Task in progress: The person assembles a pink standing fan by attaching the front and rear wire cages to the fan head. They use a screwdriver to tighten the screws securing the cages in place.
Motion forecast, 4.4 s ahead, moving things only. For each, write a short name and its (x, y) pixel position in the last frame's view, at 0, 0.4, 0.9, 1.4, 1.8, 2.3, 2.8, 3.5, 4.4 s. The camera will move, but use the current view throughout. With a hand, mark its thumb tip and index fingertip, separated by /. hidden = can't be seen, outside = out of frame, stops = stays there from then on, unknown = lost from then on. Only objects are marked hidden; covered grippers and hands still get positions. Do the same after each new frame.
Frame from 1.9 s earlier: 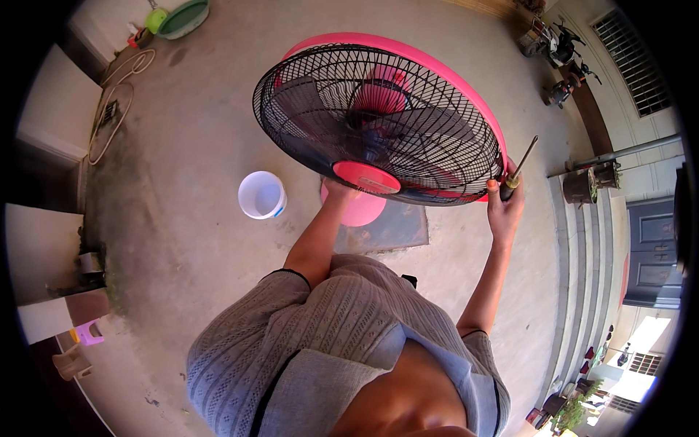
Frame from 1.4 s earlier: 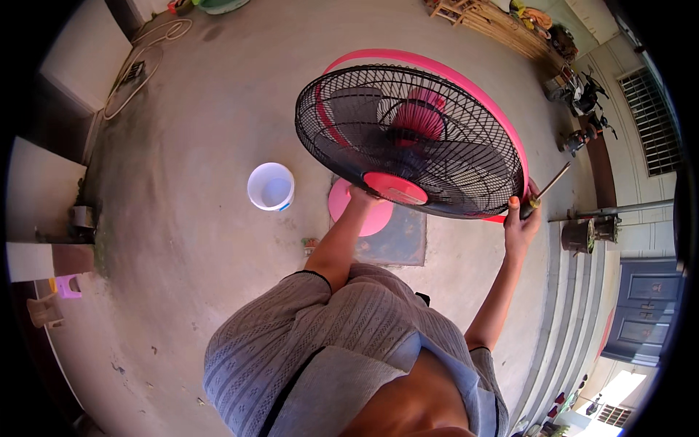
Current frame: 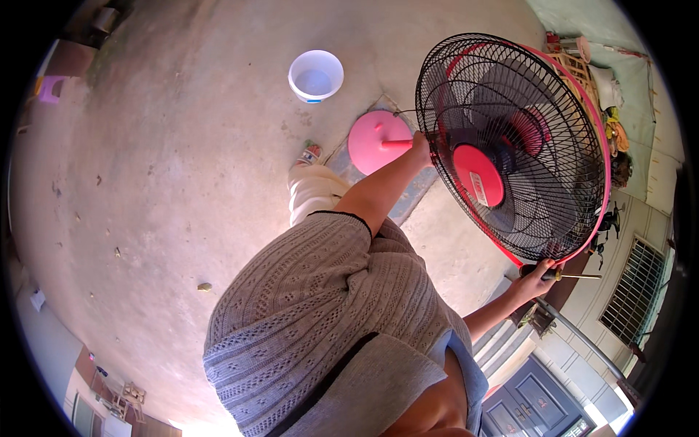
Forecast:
black wire front fan cage with red hub: (489, 166) (483, 169) (474, 157) (469, 160) (453, 159) (409, 160) (354, 168) (335, 161) (306, 167)
pink plastic fan rim ring: (522, 155) (521, 158) (525, 149) (523, 162) (518, 164) (517, 166) (521, 153) (504, 149) (492, 157)
screwdriver with black and yellow handle: (559, 274) (560, 286) (580, 282) (575, 277) (580, 278) (587, 268) (597, 278) (566, 296) (360, 253)
left hand: (425, 133)/(441, 136) (425, 136)/(439, 135) (419, 131)/(436, 134) (404, 123)/(423, 126) (406, 122)/(422, 125) (395, 115)/(414, 119) (356, 124)/(375, 126) (334, 120)/(354, 123) (311, 87)/(326, 100)
right hand: (552, 260)/(560, 258) (559, 267)/(563, 264) (573, 263)/(578, 261) (566, 258)/(571, 259) (567, 262)/(571, 260) (573, 249)/(577, 248) (585, 250)/(592, 249) (560, 264)/(577, 264) (349, 251)/(341, 245)

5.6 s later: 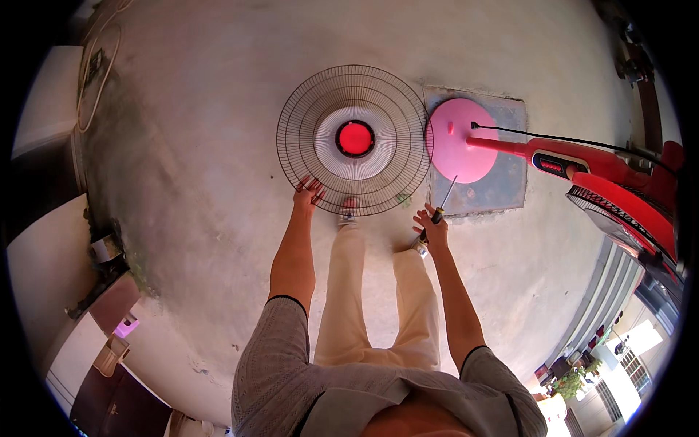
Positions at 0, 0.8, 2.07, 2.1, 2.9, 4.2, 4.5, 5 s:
pink plastic fan rim ring: (633, 224) (633, 224) (636, 160) (636, 160) (662, 211) (636, 165) (650, 191) (649, 194)
screwdriver with black and yellow handle: (440, 209) (511, 260) (609, 219) (610, 218) (609, 232) (583, 220) stops
left hand: (316, 189)/(309, 176) (388, 142)/(381, 133) (522, 102)/(513, 68) (522, 103)/(513, 68) unknown
right hand: (423, 213)/(426, 207) (510, 247)/(507, 237) (613, 214)/(613, 199) (613, 214)/(613, 199) (608, 225)/(609, 217) (590, 207)/(590, 195) stops

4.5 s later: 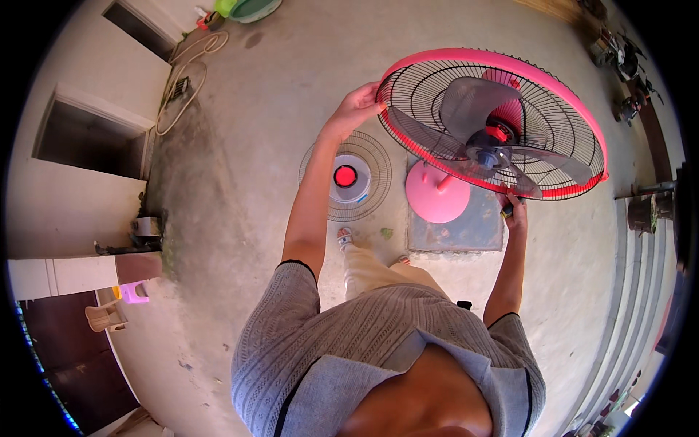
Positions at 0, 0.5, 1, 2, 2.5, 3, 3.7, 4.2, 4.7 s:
pink plastic fan rim ring: (491, 123) (491, 125) (488, 118) (481, 117) (477, 114) (468, 112) (488, 116) (493, 116) (494, 142)
screwdriver with black and yellow handle: (508, 208) (510, 208) (505, 207) (481, 204) (475, 204) (536, 214) (590, 186) (596, 188) (591, 200)
left hand: (387, 107)/(390, 89) (380, 108)/(382, 100) (387, 127)/(385, 108) (399, 147)/(397, 135) (408, 152)/(408, 142) (395, 146)/(392, 132) (396, 66)/(404, 45) (402, 69)/(398, 63) (419, 97)/(427, 91)
right hand: (508, 191)/(509, 185) (511, 192)/(513, 185) (503, 194)/(508, 184) (477, 192)/(483, 186) (471, 189)/(478, 185) (522, 205)/(533, 195) (574, 180)/(577, 171) (578, 178)/(583, 172) (574, 193)/(578, 188)

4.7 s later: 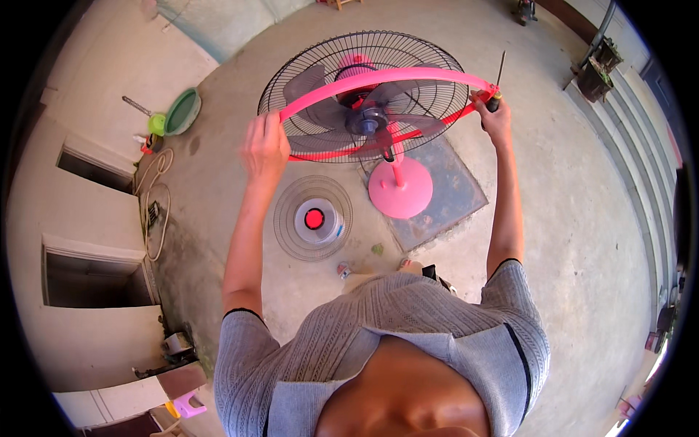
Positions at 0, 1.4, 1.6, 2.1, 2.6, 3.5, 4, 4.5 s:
pink plastic fan rim ring: (382, 114) (364, 99) (364, 99) (363, 101) (364, 103) (366, 103) (369, 103) (371, 99)
screwdriver with black and yellow handle: (496, 92) (478, 69) (479, 68) (480, 73) (476, 84) (482, 96) (485, 98) (487, 103)
left hand: (277, 122)/(277, 114) (261, 95)/(258, 81) (264, 88)/(263, 75) (268, 96)/(266, 81) (266, 100)/(264, 87) (266, 131)/(267, 127) (286, 143)/(287, 140) (320, 157)/(317, 152)
right hand: (476, 100)/(478, 94) (461, 84)/(470, 85) (463, 85)/(471, 84) (463, 87)/(472, 87) (463, 98)/(469, 91) (465, 111)/(471, 110) stops

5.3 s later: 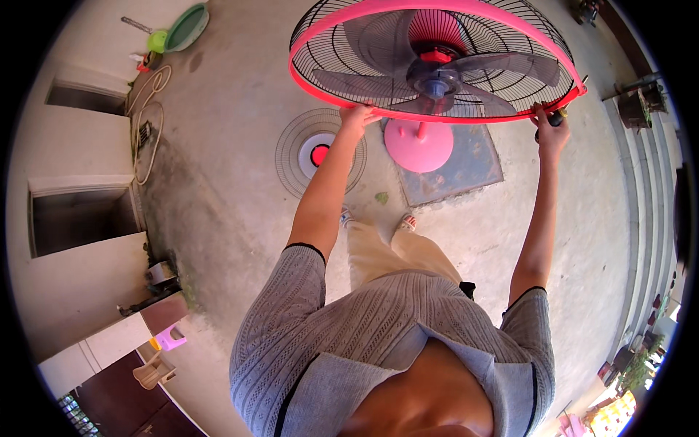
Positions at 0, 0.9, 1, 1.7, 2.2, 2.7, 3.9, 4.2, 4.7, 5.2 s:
left hand: (372, 107)/(369, 101) (367, 104)/(365, 100) (365, 104)/(363, 100) (368, 100)/(365, 95) (367, 101)/(365, 94) (367, 104)/(365, 97) (342, 90)/(341, 89) (316, 73)/(316, 65) (299, 50)/(300, 42) (300, 36)/(294, 28)

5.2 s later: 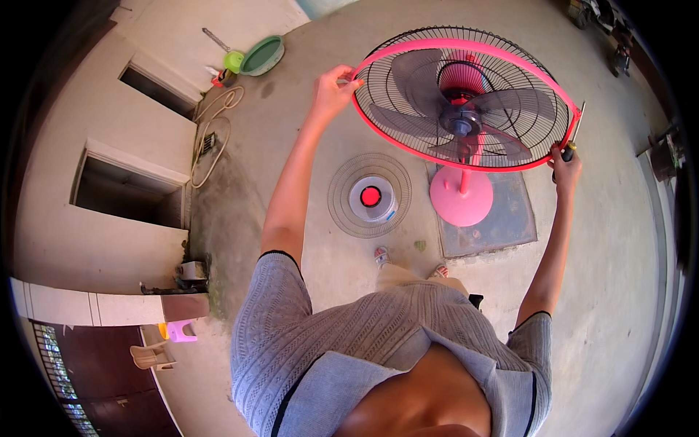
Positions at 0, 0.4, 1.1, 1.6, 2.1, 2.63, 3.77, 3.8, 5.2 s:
screwdriver with black and yellow handle: (571, 142) (569, 141) (568, 138) (567, 134) (565, 134) (567, 135) (565, 131) (563, 130) (561, 122)
left hand: (361, 81)/(356, 74) (375, 65)/(368, 54) (388, 49)/(385, 41) (437, 44)/(438, 22) (464, 37)/(467, 31) (476, 48)/(469, 29) (527, 67)/(528, 56) (527, 66)/(527, 55) (548, 83)/(552, 81)
right hand: (554, 144)/(557, 143) (554, 144)/(555, 143) (553, 142)/(554, 144) (553, 139)/(555, 143) (552, 139)/(556, 141) (553, 139)/(557, 142) (553, 134)/(557, 138) (552, 134)/(556, 137) (553, 127)/(557, 130)

